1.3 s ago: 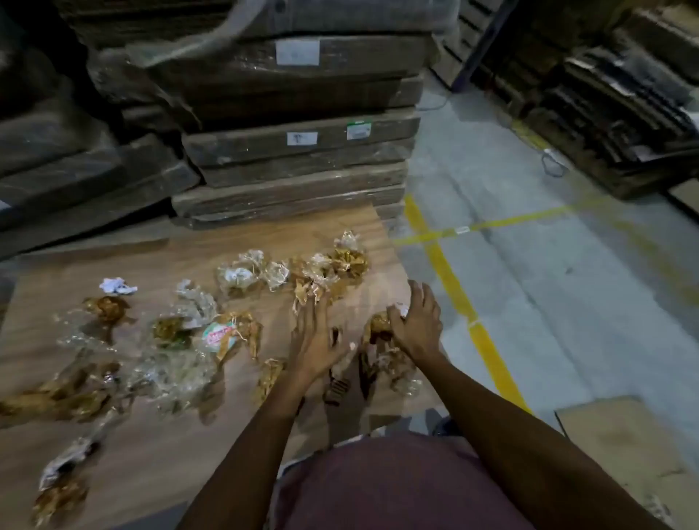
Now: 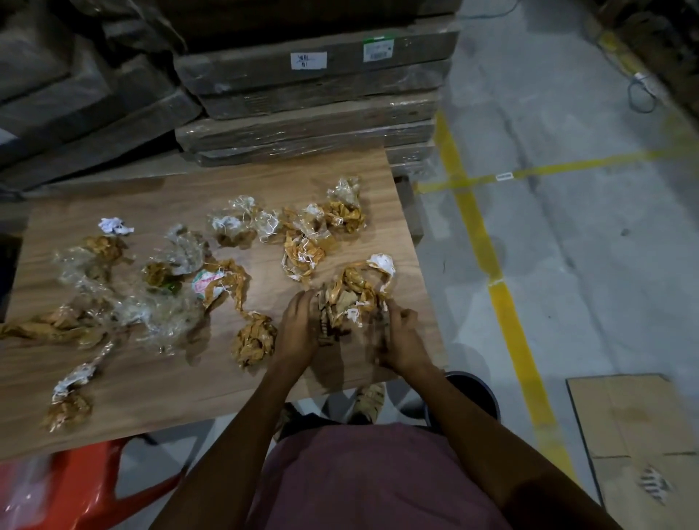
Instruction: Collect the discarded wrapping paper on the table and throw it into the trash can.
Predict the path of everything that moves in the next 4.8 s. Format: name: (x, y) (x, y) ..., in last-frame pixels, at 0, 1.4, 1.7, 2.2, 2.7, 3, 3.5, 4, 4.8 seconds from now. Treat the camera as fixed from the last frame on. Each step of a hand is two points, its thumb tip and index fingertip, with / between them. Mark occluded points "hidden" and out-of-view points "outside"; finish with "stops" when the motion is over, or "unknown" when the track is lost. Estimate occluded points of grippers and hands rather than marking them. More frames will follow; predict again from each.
crumpled brown and white wrapping paper bunch: (354, 297) (341, 285) (346, 286) (343, 285) (340, 269) (347, 261) (436, 320) (517, 413) (452, 406)
left hand: (308, 330)/(315, 291) (297, 281)/(300, 264) (310, 278)/(315, 229) (317, 285)/(316, 267) (323, 264)/(317, 250) (325, 262)/(318, 237) (422, 344)/(422, 304) (553, 443)/(553, 411) (477, 390)/(458, 385)
right hand: (377, 357)/(386, 301) (331, 294)/(370, 270) (325, 319)/(373, 287) (334, 284)/(357, 272) (327, 267)/(336, 266) (335, 261)/(342, 252) (437, 344)/(442, 332) (555, 444)/(536, 422) (490, 417)/(476, 407)

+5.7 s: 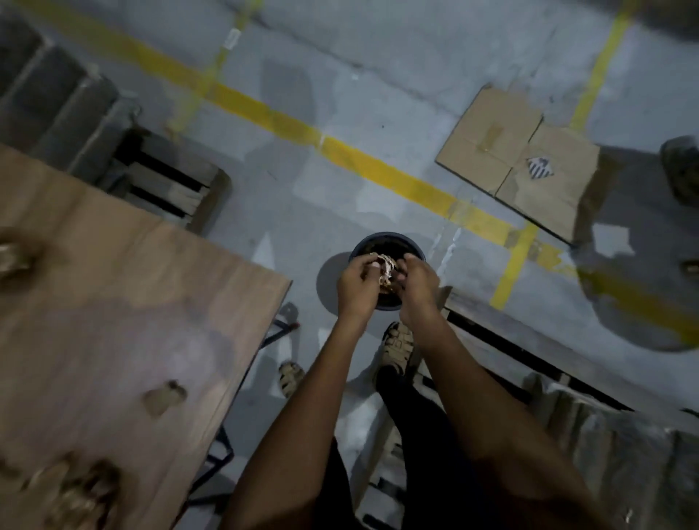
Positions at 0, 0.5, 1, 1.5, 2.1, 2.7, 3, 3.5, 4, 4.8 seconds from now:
brown tape and clear wrapper bunch: (13, 258) (13, 258) (13, 258) (13, 258) (1, 253) (52, 272) (94, 318) (144, 343) (120, 351) (158, 348)
left hand: (374, 265)/(377, 257) (123, 380)/(126, 367) (44, 498)/(16, 465) (91, 472)/(36, 446) outside outside outside outside outside (31, 414)/(34, 392)
right hand: (403, 260)/(399, 258) (246, 328)/(238, 322) (137, 465)/(154, 403) (75, 520)/(89, 432) outside outside outside/(1, 363) (98, 467)/(48, 373) (63, 450)/(61, 335) (77, 476)/(82, 356)

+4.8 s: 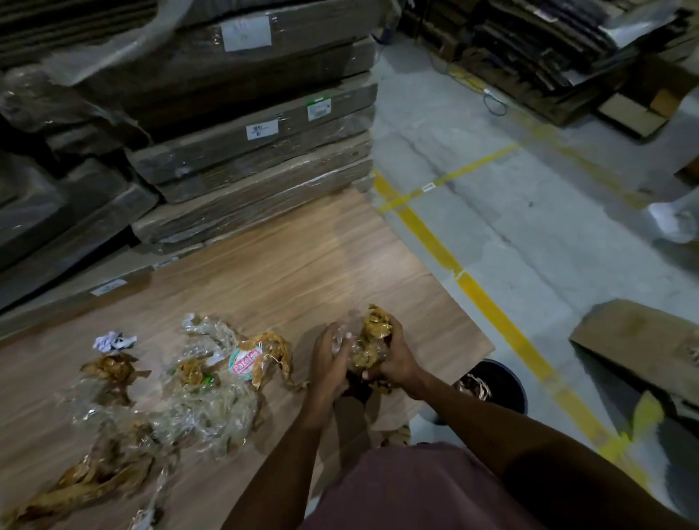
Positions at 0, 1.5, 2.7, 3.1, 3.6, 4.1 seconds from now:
brown tape and clear wrapper bunch: (367, 343) (540, 387) (479, 395) stops
left hand: (349, 334)/(339, 324) (555, 364)/(541, 361) (493, 379)/(494, 379) (507, 370)/(507, 367) (490, 365)/(496, 361) (309, 366)/(314, 362)
right hand: (362, 382)/(383, 320) (580, 374)/(560, 372) (531, 397)/(534, 401) (534, 399)/(530, 401) (517, 375)/(518, 367) (365, 366)/(373, 351)

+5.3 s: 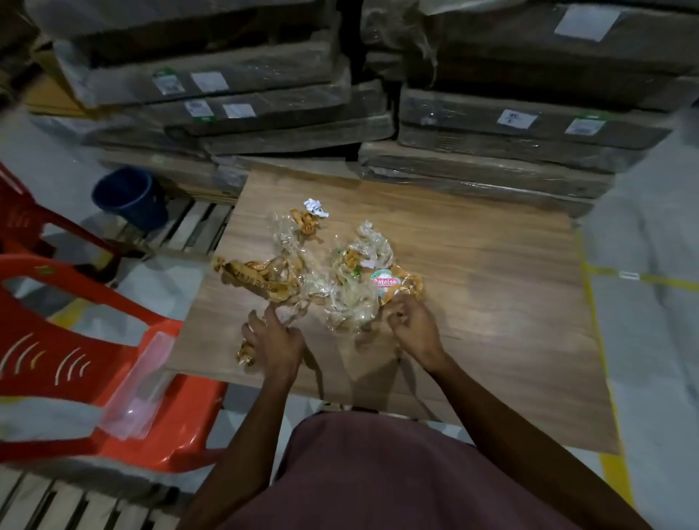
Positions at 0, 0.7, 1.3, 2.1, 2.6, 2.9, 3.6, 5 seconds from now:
crumpled clear plastic wrap bunch: (360, 284) (395, 305) (435, 337) (414, 325) (411, 329) (414, 328) (395, 340) (489, 308)
left hand: (292, 334)/(274, 312) (352, 309)/(352, 278) (418, 339)/(430, 305) (398, 270)/(400, 257) (396, 283)/(391, 251) (396, 292)/(409, 271) (379, 364)/(389, 303) (463, 341)/(510, 290)
right hand: (393, 320)/(394, 305) (399, 353)/(406, 346) (461, 344)/(465, 323) (459, 318)/(465, 315) (438, 340)/(463, 328) (413, 353)/(471, 335) (414, 326)/(434, 322) (495, 316)/(517, 303)

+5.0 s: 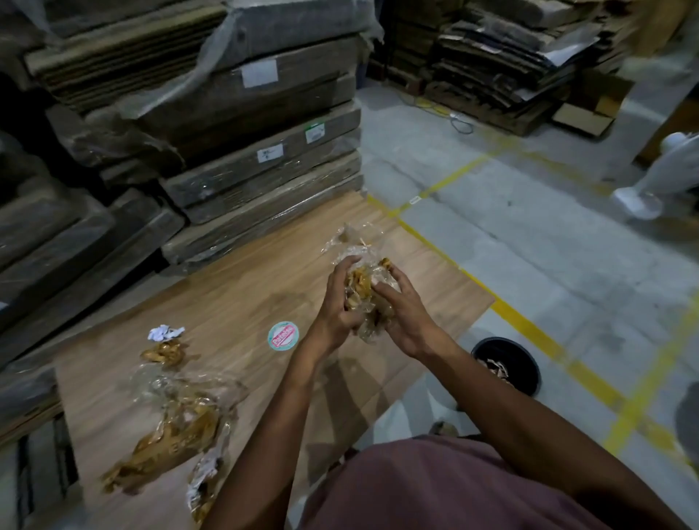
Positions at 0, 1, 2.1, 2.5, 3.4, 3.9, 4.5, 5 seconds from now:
crumpled clear plastic wrap bunch: (364, 284) (570, 328) (505, 362) (496, 359) stops
long brown tape and plastic wrap bunch: (177, 435) (177, 435) (177, 435) (177, 435) (177, 435) (177, 435) (176, 433) (181, 415)
left hand: (368, 319)/(363, 261) (575, 293)/(570, 295) (507, 347)/(497, 338) (525, 355)/(518, 352) (415, 331)/(402, 316) (334, 404)/(313, 396) (208, 500)/(159, 488) (186, 468)/(135, 451)
right hand: (371, 285)/(375, 265) (591, 311)/(580, 311) (525, 362)/(529, 361) (544, 353)/(543, 350) (433, 304)/(424, 300) (342, 359)/(330, 358) (235, 411)/(230, 392) (198, 408)/(198, 369)

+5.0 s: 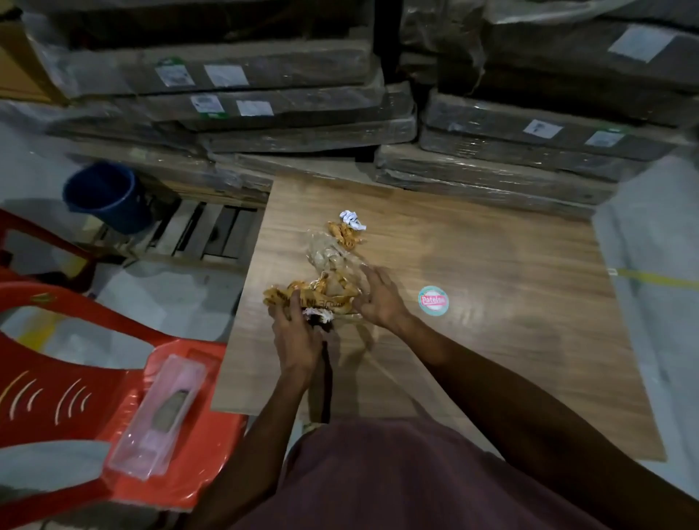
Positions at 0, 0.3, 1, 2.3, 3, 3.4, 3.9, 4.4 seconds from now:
long brown tape and plastic wrap bunch: (325, 290) (324, 283) (333, 279) (344, 289) (355, 290) (377, 269) (380, 307) (359, 300)
left hand: (314, 332)/(296, 291) (333, 293)/(289, 275) (355, 300)/(307, 275) (358, 305)/(309, 280) (368, 295)/(348, 263) (381, 238)/(379, 241) (396, 308)/(373, 283) (370, 304)/(360, 284)
right hand: (351, 301)/(364, 271) (354, 292)/(354, 285) (337, 233)/(343, 226) (354, 239)/(348, 239) (353, 281)/(349, 278) (382, 256)/(378, 247) (387, 313)/(383, 307) (365, 299)/(345, 309)

